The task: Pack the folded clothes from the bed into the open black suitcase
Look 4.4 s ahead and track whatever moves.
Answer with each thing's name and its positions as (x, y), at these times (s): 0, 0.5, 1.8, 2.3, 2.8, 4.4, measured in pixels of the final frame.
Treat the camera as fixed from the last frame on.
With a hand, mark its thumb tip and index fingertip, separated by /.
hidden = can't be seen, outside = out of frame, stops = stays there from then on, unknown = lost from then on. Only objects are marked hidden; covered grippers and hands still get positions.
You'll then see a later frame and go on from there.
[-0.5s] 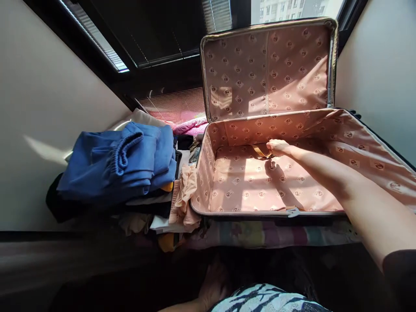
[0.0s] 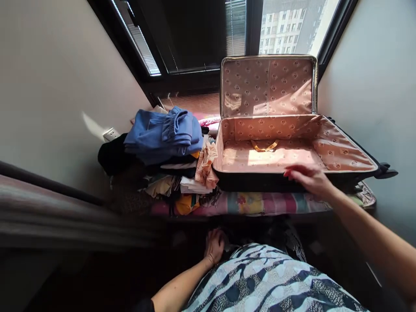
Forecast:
gold elastic suitcase strap: (264, 147) (264, 147) (264, 147) (262, 140) (261, 135) hidden
left hand: (222, 239)/(227, 235) (211, 255)/(213, 250) (247, 174)/(241, 175) (252, 188)/(239, 183) (250, 182)/(237, 177) (249, 184)/(239, 177)
right hand: (284, 170)/(281, 168) (304, 204)/(302, 193) (293, 159)/(292, 156) unknown

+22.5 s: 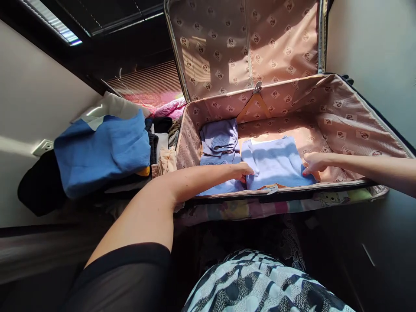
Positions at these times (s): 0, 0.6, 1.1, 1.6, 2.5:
blue folded top: (104, 154) (104, 154) (104, 154) (101, 153) (243, 98)
left hand: (254, 176)/(249, 171) (257, 162)/(252, 149) (213, 159)/(222, 144) (96, 193)/(91, 172) (164, 27)/(158, 42)

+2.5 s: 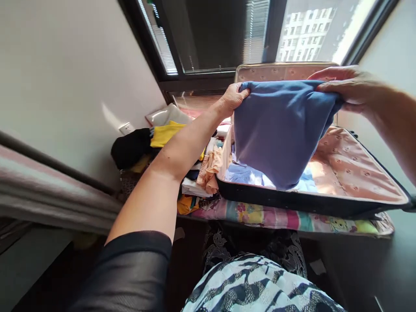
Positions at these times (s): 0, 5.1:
blue folded top: (283, 126) (286, 167)
yellow folded garment: (166, 133) (324, 165)
left hand: (257, 87)/(251, 92) (315, 153)/(318, 146)
right hand: (313, 88)/(306, 79) (324, 180)/(331, 175)

